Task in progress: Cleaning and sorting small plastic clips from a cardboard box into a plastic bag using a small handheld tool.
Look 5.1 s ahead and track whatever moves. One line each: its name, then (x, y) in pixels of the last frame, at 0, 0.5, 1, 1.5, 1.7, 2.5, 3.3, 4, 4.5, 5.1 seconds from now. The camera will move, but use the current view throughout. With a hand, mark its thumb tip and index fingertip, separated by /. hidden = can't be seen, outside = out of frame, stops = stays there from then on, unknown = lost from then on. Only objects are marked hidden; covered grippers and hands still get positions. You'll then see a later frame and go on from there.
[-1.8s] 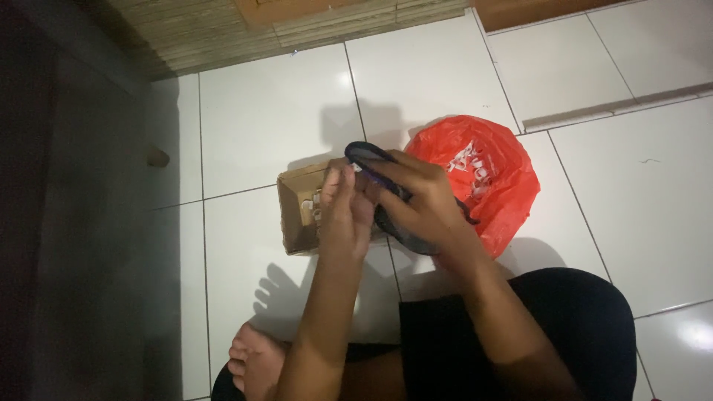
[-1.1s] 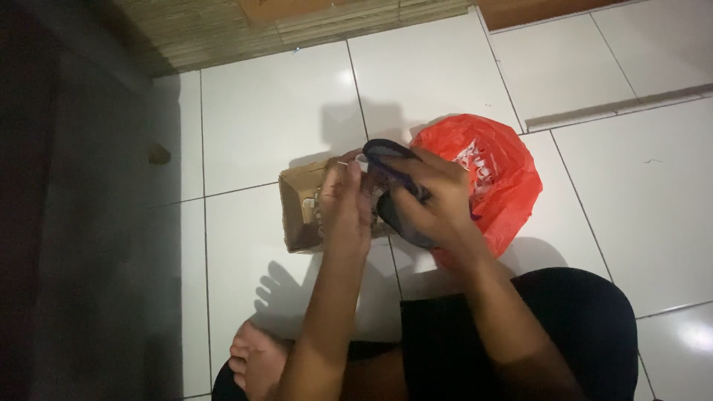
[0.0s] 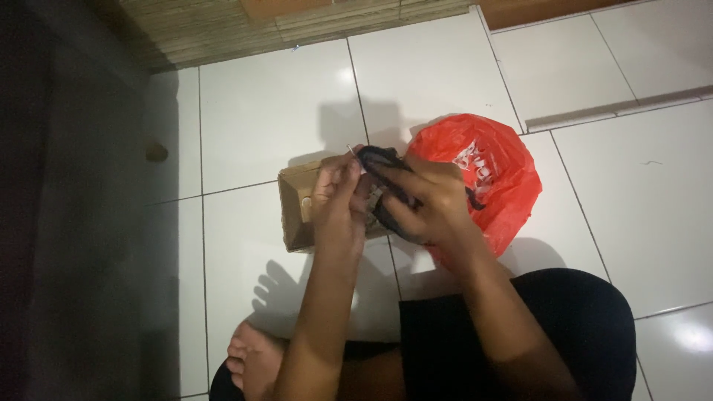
small white plastic clip: (358, 162) (363, 166) (360, 165) (361, 163) (365, 166) (360, 154) (356, 150) (361, 161) (372, 167) (376, 170)
left hand: (352, 165)/(354, 156) (353, 168)/(353, 167) (355, 163)/(356, 161) (352, 166)/(354, 165) (353, 166)/(355, 167) (357, 167)/(353, 156) (354, 165)/(346, 156) (368, 170)/(354, 161) (378, 175)/(363, 164) (387, 177)/(372, 159)
right hand: (377, 188)/(374, 172) (379, 189)/(375, 170) (378, 190)/(374, 167) (382, 185)/(380, 170) (380, 184)/(377, 165) (380, 183)/(378, 163) (383, 180)/(380, 165) (387, 177)/(380, 159) (390, 177)/(380, 158) (395, 171)/(380, 159)

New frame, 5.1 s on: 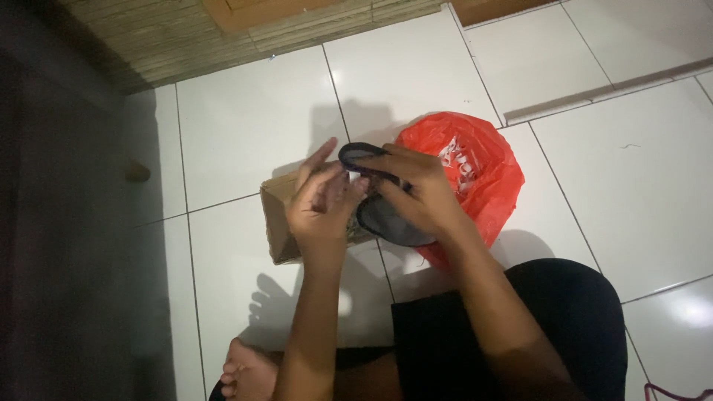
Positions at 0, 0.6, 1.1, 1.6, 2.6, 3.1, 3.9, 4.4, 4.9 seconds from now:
blue and gray cleaning cloth: (384, 195) (385, 199) (389, 194) (399, 192) (675, 236) (705, 232) (456, 220) (433, 227) (419, 230)
small white plastic clip: (353, 176) (347, 163) (359, 178) (363, 175) hidden hidden hidden hidden hidden
left hand: (365, 182)/(349, 165) (339, 175)/(342, 162) (343, 179)/(344, 170) (349, 176)/(351, 166) (436, 199)/(424, 195) (430, 217)/(430, 210) (383, 238)/(375, 240) (354, 216)/(347, 221) (374, 218)/(370, 204)
right hand: (371, 176)/(356, 165) (368, 188)/(353, 178) (376, 181)/(364, 164) (392, 173)/(382, 153) outside outside (452, 207)/(448, 185) (419, 227)/(411, 207) (407, 238)/(399, 222)

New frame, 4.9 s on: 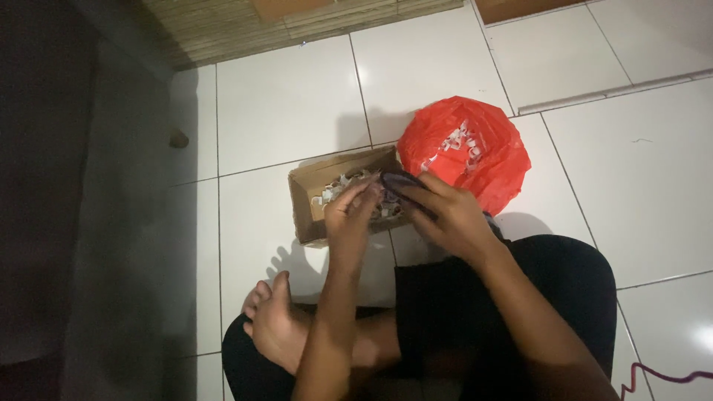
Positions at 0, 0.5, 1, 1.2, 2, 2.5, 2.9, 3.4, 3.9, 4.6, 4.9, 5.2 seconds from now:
blue and gray cleaning cloth: (419, 200) (419, 202) (419, 224) (417, 225) (412, 221) (414, 220) (411, 223) (410, 222) (418, 211) stops
small white plastic clip: (377, 183) (382, 193) (384, 206) (386, 206) (381, 187) (380, 188) (379, 203) (381, 199) (383, 182) (382, 182) (385, 188) (386, 189)
left hand: (379, 190)/(377, 179) (388, 198)/(381, 186) (396, 211)/(381, 197) (389, 212)/(379, 194) (381, 190)/(375, 195) (377, 191)/(375, 189) (377, 201)/(376, 189) (380, 198)/(374, 187) (393, 194)/(375, 165) (383, 192)/(370, 166) (388, 195)/(374, 170) (392, 195)/(379, 170)
right hand: (407, 208)/(401, 193) (407, 214)/(396, 196) (412, 210)/(399, 203) (417, 204)/(407, 202) (405, 216)/(395, 199) (400, 216)/(385, 199) (410, 214)/(397, 208) (405, 211)/(395, 206) (415, 199)/(410, 182) (410, 204)/(400, 188) stops

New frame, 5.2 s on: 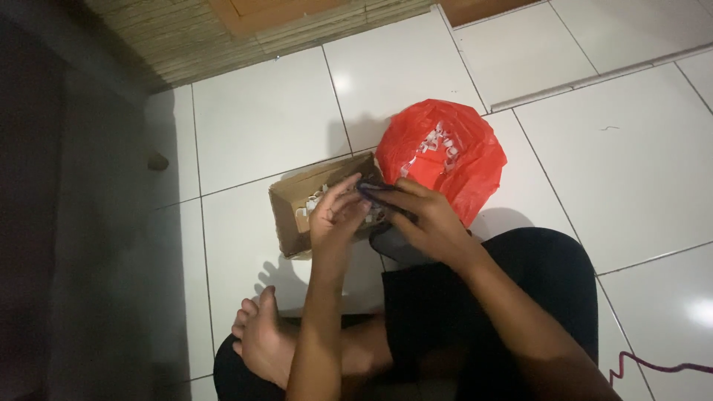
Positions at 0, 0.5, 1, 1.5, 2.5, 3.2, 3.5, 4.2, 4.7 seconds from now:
blue and gray cleaning cloth: (392, 219) (395, 219) (393, 220) (393, 216) (394, 217) (390, 225) (393, 221) (400, 205) (398, 212)
small white plastic clip: (363, 197) (361, 193) (354, 186) (366, 195) (368, 201) (371, 194) (364, 194) (373, 195) (371, 192)
left hand: (368, 203)/(355, 178) (365, 200)/(358, 192) (351, 195)/(348, 190) (360, 201)/(356, 192) (366, 204)/(363, 195) (364, 205)/(364, 192) (360, 201)/(361, 193) (363, 199)/(360, 191) (372, 205)/(365, 191)
right hand: (384, 212)/(372, 197) (386, 212)/(378, 198) (382, 214)/(373, 203) (386, 211)/(378, 195) (388, 213)/(378, 200) (379, 225)/(371, 212) (384, 217)/(376, 201) (398, 203)/(391, 192) (387, 208)/(385, 189)

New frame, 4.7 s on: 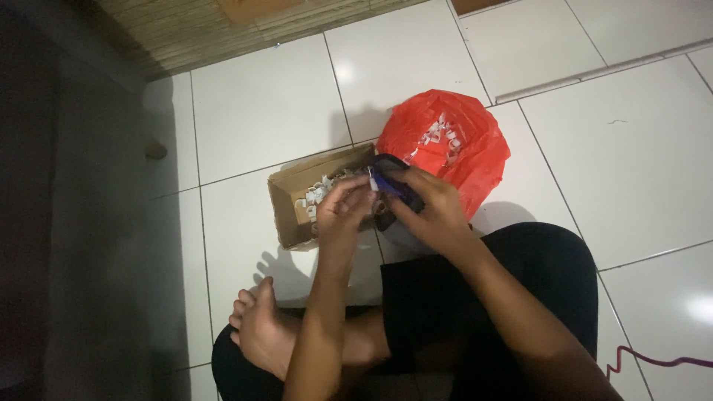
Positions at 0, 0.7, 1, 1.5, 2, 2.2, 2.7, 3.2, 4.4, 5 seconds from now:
blue and gray cleaning cloth: (400, 203) (398, 203) (396, 204) (397, 204) (454, 185) (552, 157) (589, 155) (585, 151) (538, 154) (515, 149)
small white plastic clip: (373, 183) (368, 181) (365, 183) (366, 184) (338, 194) hidden hidden hidden hidden hidden
small white plastic clip: hidden hidden hidden hidden hidden hidden hidden hidden (402, 164) (430, 167)
left hand: (374, 196)/(367, 182) (368, 189)/(357, 181) (365, 191)/(353, 184) (368, 191)/(357, 186) (337, 199)/(334, 191) (335, 200)/(332, 192) (423, 193)/(423, 183) (408, 154)/(400, 150) (406, 176)/(407, 151) (437, 178)/(436, 158)
right hand: (389, 199)/(387, 180) (388, 199)/(382, 186) (383, 200)/(379, 185) (386, 202)/(380, 184) (453, 158)/(457, 146) (587, 125)/(582, 115) (648, 124)/(629, 110) (636, 118)/(615, 110) (556, 126)/(543, 106) (537, 122)/(524, 106)

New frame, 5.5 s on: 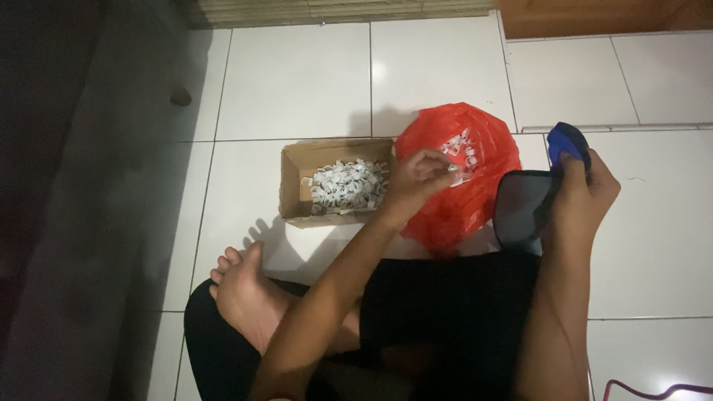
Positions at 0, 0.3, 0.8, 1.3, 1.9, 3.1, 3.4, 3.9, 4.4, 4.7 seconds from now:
blue and gray cleaning cloth: (540, 185) (538, 186) (478, 185) (386, 198) (379, 201) (382, 206) (384, 212) (395, 220) (390, 220) (385, 215)
small white plastic clip: (455, 170) (457, 177) (399, 155) (373, 175) (372, 175) (379, 176) (374, 173) (373, 170) (373, 171) (378, 173)
left hand: (456, 178)/(449, 163) (455, 173)/(451, 171) (391, 152)/(382, 145) (366, 174)/(365, 163) (365, 172)/(361, 172) (375, 173)/(365, 177) (370, 171)/(367, 172) (368, 163)/(371, 159) (370, 165)/(369, 159) (374, 166)/(365, 161)
right hand: (568, 162)/(562, 141) (566, 163)/(559, 142) (469, 179)/(461, 178) (385, 205)/(377, 183) (385, 215)/(375, 193) (380, 213)/(377, 187) (381, 211)/(373, 190) (409, 203)/(396, 195) (392, 202)/(385, 191) (378, 213)/(378, 186)

